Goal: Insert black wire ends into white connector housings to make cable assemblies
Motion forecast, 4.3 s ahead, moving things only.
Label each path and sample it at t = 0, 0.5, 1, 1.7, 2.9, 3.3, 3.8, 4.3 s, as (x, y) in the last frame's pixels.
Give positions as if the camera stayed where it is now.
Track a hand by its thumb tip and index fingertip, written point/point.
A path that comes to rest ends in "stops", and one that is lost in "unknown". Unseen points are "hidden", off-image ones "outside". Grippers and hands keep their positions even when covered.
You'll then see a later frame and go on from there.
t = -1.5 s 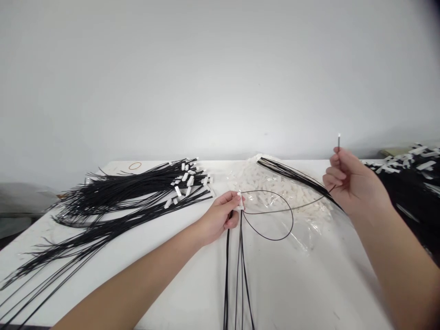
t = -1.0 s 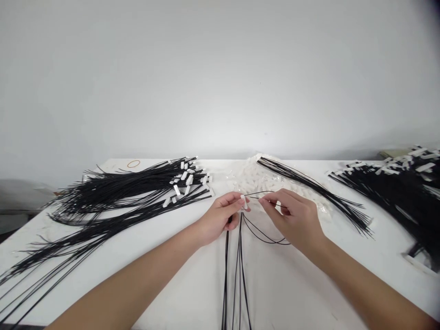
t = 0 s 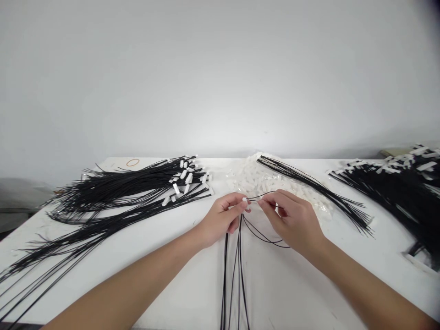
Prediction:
left hand: (247, 202)/(250, 206) (246, 203)/(249, 205) (247, 205)/(250, 207) (246, 201)/(247, 207) (240, 195)/(243, 203) stops
right hand: (264, 204)/(264, 207) (265, 205)/(265, 208) (263, 206)/(263, 210) (263, 209)/(259, 202) (251, 221)/(241, 223) (247, 221)/(245, 228) (249, 219)/(246, 224) (262, 211)/(258, 209)

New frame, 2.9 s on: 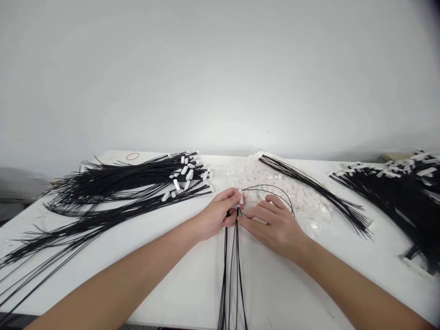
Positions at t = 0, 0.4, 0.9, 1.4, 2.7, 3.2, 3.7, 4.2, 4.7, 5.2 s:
left hand: (242, 193)/(244, 201) (242, 193)/(245, 201) (240, 192)/(243, 199) (240, 192)/(243, 199) (241, 193)/(244, 201) (241, 194)/(244, 201) (243, 195)/(245, 203) (247, 200)/(249, 207) (247, 200)/(249, 207) (244, 195)/(242, 204)
right hand: (252, 219)/(242, 220) (248, 219)/(245, 225) (249, 216)/(247, 222) (264, 209)/(260, 207) (267, 196)/(268, 199) (266, 196)/(268, 200) (265, 199)/(267, 204) (261, 202)/(261, 205) (260, 204)/(261, 206) (257, 215)/(254, 213)

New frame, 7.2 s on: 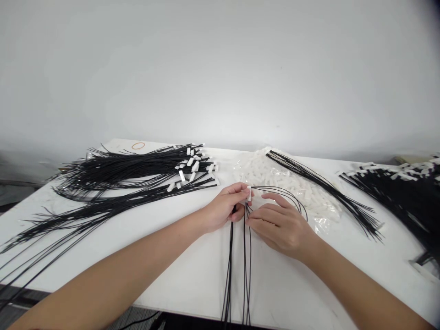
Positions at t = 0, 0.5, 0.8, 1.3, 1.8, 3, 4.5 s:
left hand: (251, 189)/(250, 199) (251, 189)/(250, 198) (251, 190)/(249, 199) (250, 188)/(249, 198) (250, 188)/(249, 198) (250, 188)/(251, 197) (256, 197)/(256, 206)
right hand: (256, 221)/(251, 226) (294, 189)/(295, 187) (373, 154)/(356, 155) (286, 192)/(280, 191) (283, 195)/(286, 203) (277, 204)/(279, 214) (273, 203)/(269, 202)

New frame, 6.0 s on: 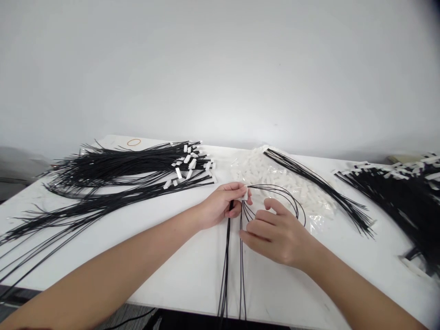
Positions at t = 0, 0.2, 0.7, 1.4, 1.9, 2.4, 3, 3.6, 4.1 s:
right hand: (250, 228)/(251, 237) (254, 228)/(256, 236) (296, 193)/(298, 191) (290, 194)/(281, 189) (279, 193)/(279, 195) (279, 193)/(279, 196) (279, 192)/(279, 196) (271, 201)/(263, 199) (256, 222)/(249, 219)

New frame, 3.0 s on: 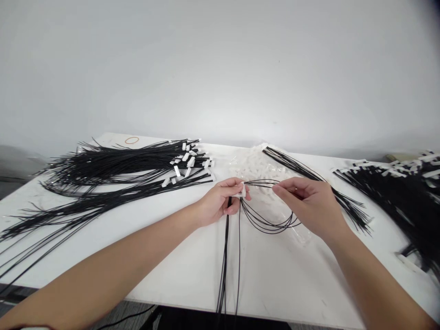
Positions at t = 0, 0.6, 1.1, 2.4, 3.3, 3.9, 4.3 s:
left hand: (245, 185)/(246, 193) (250, 193)/(252, 200) (248, 188)/(249, 197) (246, 186)/(245, 193) (246, 185)/(246, 194) stops
right hand: (278, 190)/(277, 193) (269, 199)/(261, 196) (254, 219)/(247, 217) (320, 164)/(316, 165) (272, 195)/(273, 202) (272, 195)/(271, 204) (272, 194)/(270, 196)

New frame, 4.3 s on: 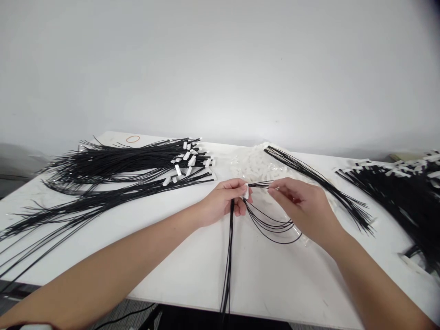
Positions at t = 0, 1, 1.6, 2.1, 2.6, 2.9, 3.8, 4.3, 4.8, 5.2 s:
left hand: (248, 185)/(250, 195) (249, 186)/(249, 195) (248, 185)/(248, 195) (248, 185)/(247, 193) (248, 185)/(246, 193) (248, 186)/(246, 192) (245, 184)/(244, 191) (245, 184)/(242, 189) (245, 184)/(246, 190) (244, 184)/(246, 190)
right hand: (274, 193)/(272, 196) (271, 198)/(268, 187) (309, 172)/(308, 165) (310, 177)/(309, 179) (254, 222)/(257, 227) (244, 220)/(245, 226) (247, 221)/(246, 225) (243, 224)/(235, 225) (242, 222)/(237, 221) (242, 223)/(239, 222)

